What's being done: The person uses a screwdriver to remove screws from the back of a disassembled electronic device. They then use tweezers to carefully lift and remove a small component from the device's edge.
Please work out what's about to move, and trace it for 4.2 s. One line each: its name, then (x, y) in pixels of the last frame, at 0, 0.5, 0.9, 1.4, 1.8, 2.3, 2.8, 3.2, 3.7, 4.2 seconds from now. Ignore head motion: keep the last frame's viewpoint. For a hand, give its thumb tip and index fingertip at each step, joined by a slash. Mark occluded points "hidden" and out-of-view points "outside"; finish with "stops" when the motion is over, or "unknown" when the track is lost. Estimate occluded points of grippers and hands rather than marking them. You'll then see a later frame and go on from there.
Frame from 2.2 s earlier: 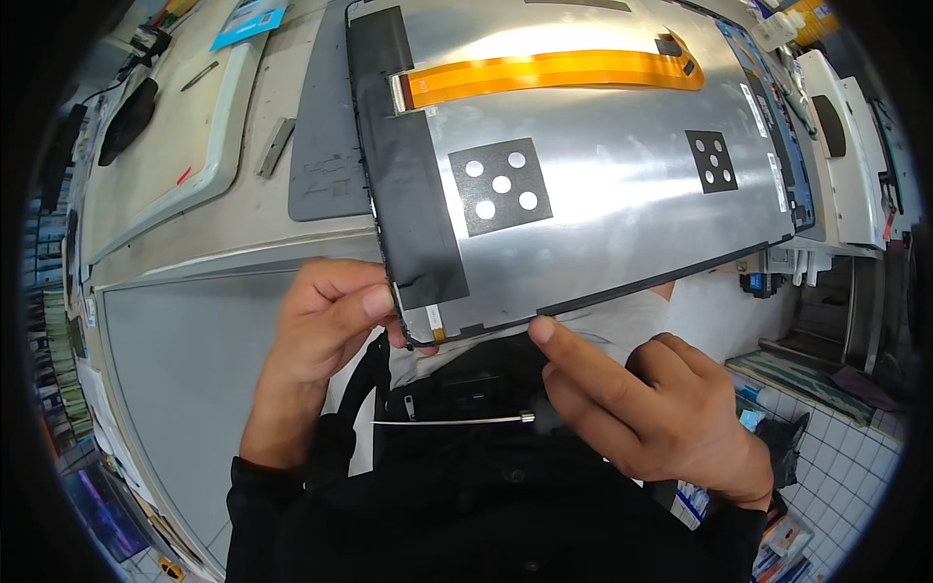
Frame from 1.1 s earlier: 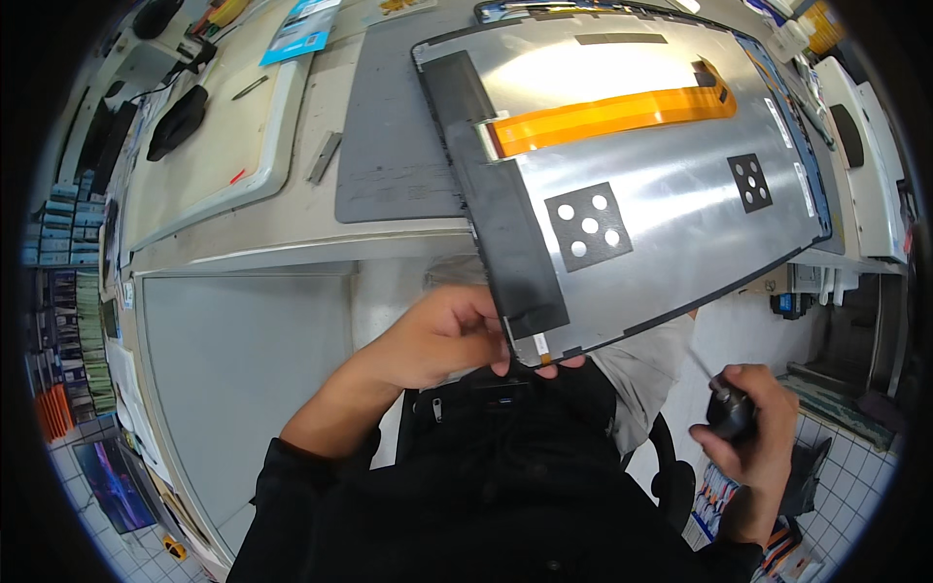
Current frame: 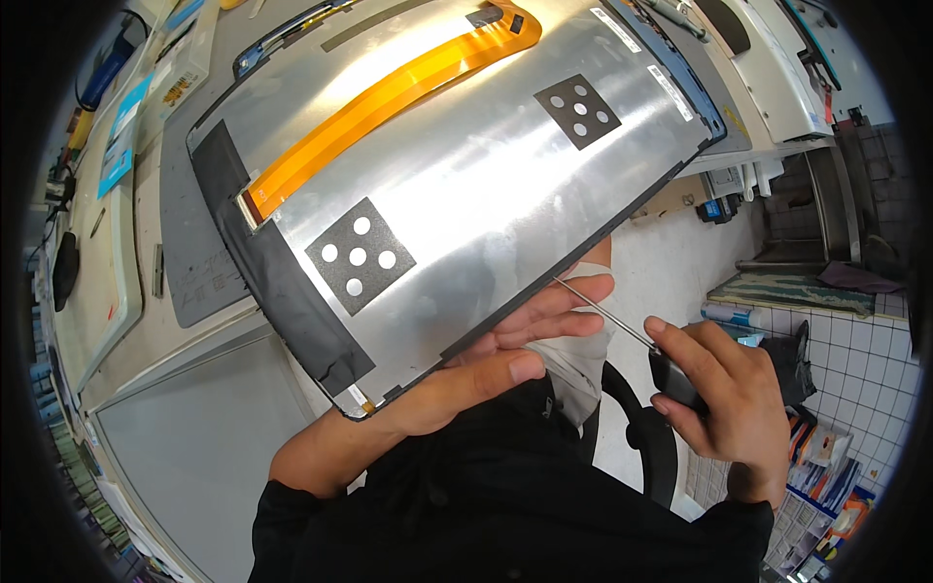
silver display panel with orange ribbon cable: (449, 175) (449, 174) (448, 169) (449, 149) (446, 149) (442, 149) (444, 148) (443, 147) (437, 152) (433, 155)
black-handled screwdriver tool: (665, 363) (659, 367) (649, 369) (619, 301) (601, 284) (595, 297) (602, 291) (622, 277) (618, 280) (660, 280)
left hand: (549, 359)/(573, 256) (552, 357)/(570, 257) (550, 358)/(564, 252) (551, 352)/(541, 226) (544, 353)/(522, 227) (539, 354)/(526, 236) stops
right hand: (655, 407)/(652, 321) (648, 407)/(642, 327) (644, 414)/(638, 338) (574, 329)/(609, 273) (571, 310)/(597, 257) (570, 322)/(593, 269) (574, 316)/(596, 269) (592, 301)/(620, 251) (590, 305)/(619, 251) (618, 329)/(644, 237)

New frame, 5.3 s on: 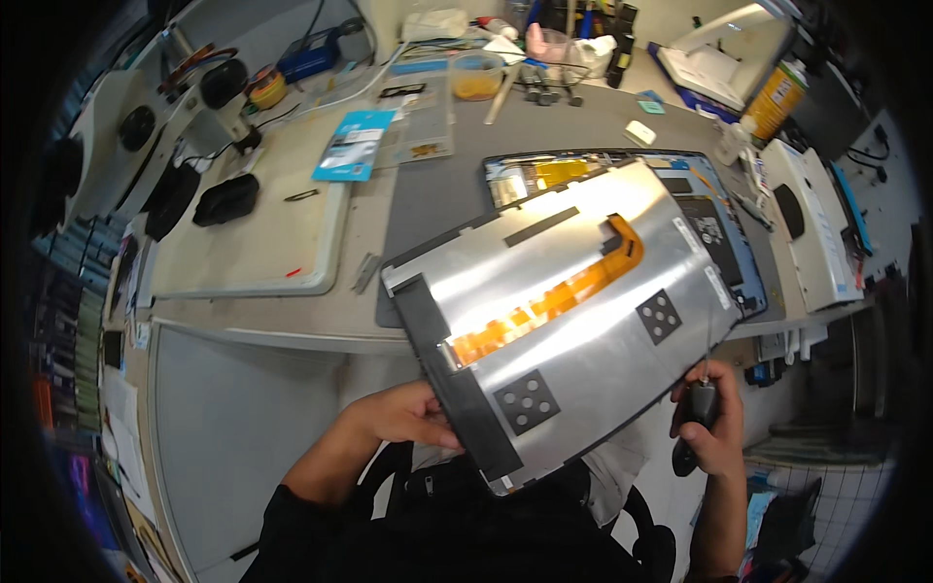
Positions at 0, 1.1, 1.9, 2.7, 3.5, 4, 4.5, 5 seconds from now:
silver display panel with orange ribbon cable: (569, 324) (595, 319) (618, 254) (635, 262) stops
black-handled screwdriver tool: (698, 408) (726, 380) (734, 446) (735, 413) (740, 408) stops
left hand: (448, 439)/(482, 408) (521, 468)/(550, 451) (568, 386)/(587, 408) (667, 432)/(662, 343) stops
right hand: (678, 432)/(690, 375) (711, 370)/(717, 340) (708, 483)/(735, 425) (724, 447)/(742, 384) (730, 444)/(743, 380) (730, 442)/(740, 382) (727, 444)/(740, 381) (730, 434)/(739, 378)

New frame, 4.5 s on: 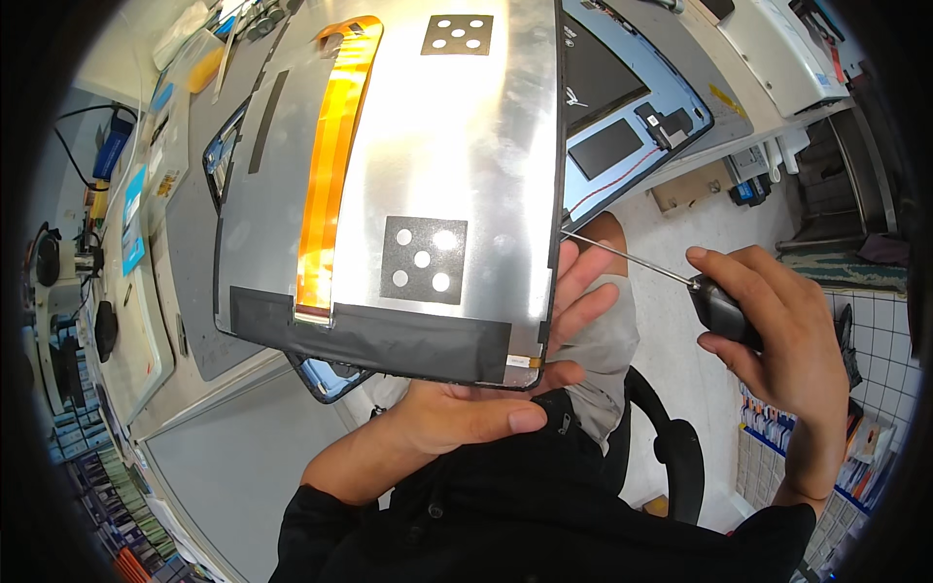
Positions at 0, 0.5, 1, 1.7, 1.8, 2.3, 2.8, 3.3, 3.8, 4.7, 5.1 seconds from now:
left hand: (557, 424)/(551, 235) (557, 424)/(550, 233) (554, 415)/(550, 232) (560, 409)/(551, 231) (558, 410)/(553, 231) (560, 408)/(554, 232) (558, 403)/(556, 235) (557, 404)/(557, 238) (557, 400)/(554, 236) (556, 405)/(549, 239) (540, 430)/(549, 237)
right hand: (708, 353)/(702, 256) (708, 340)/(697, 255) (712, 339)/(700, 260) (708, 341)/(697, 260) (708, 341)/(696, 261) (708, 335)/(701, 267) (711, 330)/(703, 265) (717, 334)/(703, 259) (714, 336)/(701, 260) stops

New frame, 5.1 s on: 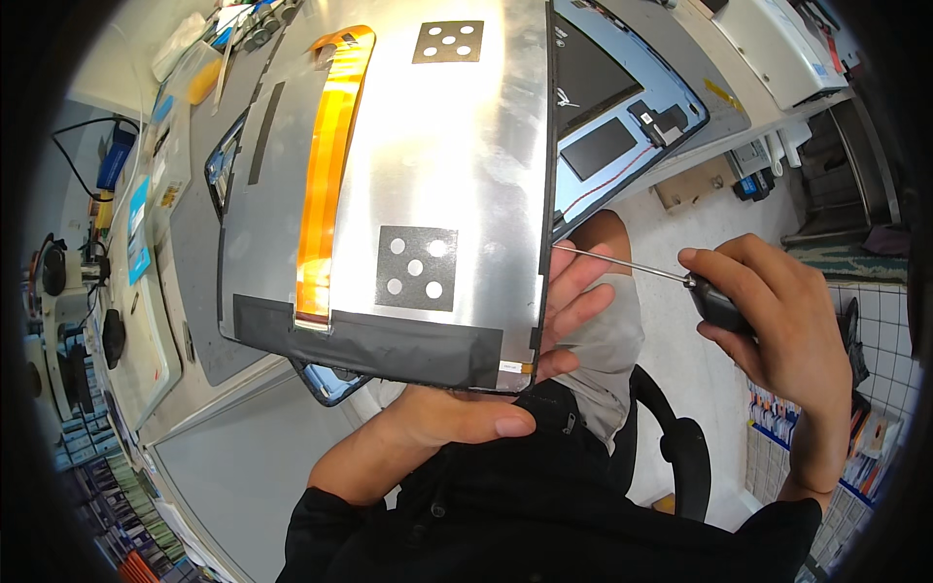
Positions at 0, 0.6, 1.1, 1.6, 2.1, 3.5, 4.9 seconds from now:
black-handled screwdriver tool: (704, 293) (704, 295) (703, 296) (703, 294) (703, 297) (700, 314) hidden
left hand: (534, 432)/(546, 238) (545, 424)/(546, 238) (548, 418)/(546, 239) stops
right hand: (710, 339)/(696, 256) (711, 335)/(696, 262) (711, 337)/(698, 268) (711, 333)/(698, 267) (713, 334)/(698, 268) (703, 352)/(695, 286) unknown

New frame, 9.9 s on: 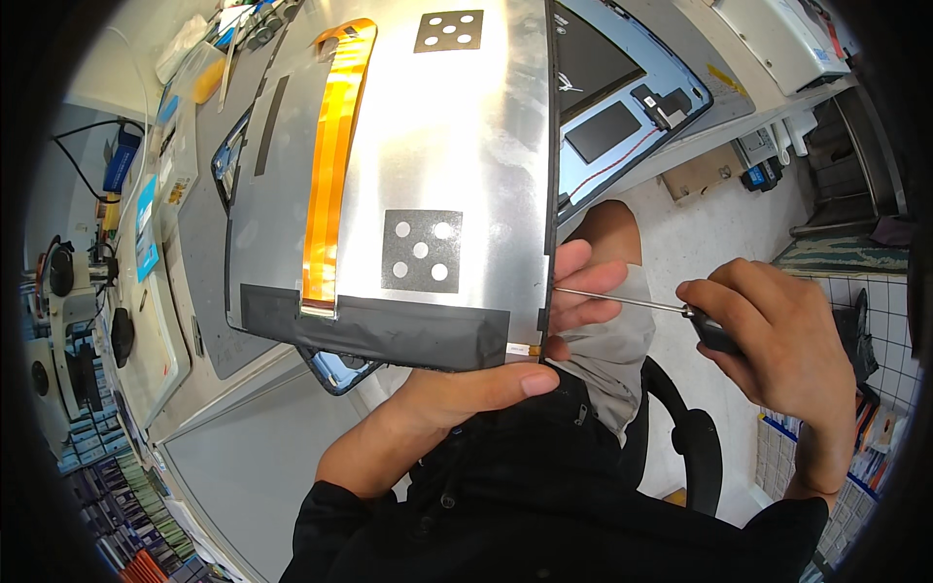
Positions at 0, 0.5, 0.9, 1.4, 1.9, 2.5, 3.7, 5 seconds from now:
silver display panel with orange ribbon cable: (392, 150) (392, 153) (393, 150) (400, 142) (394, 147) (386, 170) stops
black-handled screwdriver tool: (701, 321) (713, 362) (664, 398) (653, 395) (700, 393) (708, 378) (707, 370) (705, 384)
left hand: (561, 392)/(554, 235) (555, 414)/(579, 297) (539, 387)/(555, 383) (529, 328)/(530, 330) (578, 331)/(599, 267) (543, 407)/(557, 280) (537, 403)/(564, 290) (554, 415)/(588, 296)
right hand: (712, 359)/(698, 292) (709, 396)/(701, 329) (687, 414)/(662, 375) (672, 420)/(654, 379) (689, 437)/(690, 357) (703, 422)/(700, 330) (705, 408)/(696, 330) (698, 420)/(701, 352)

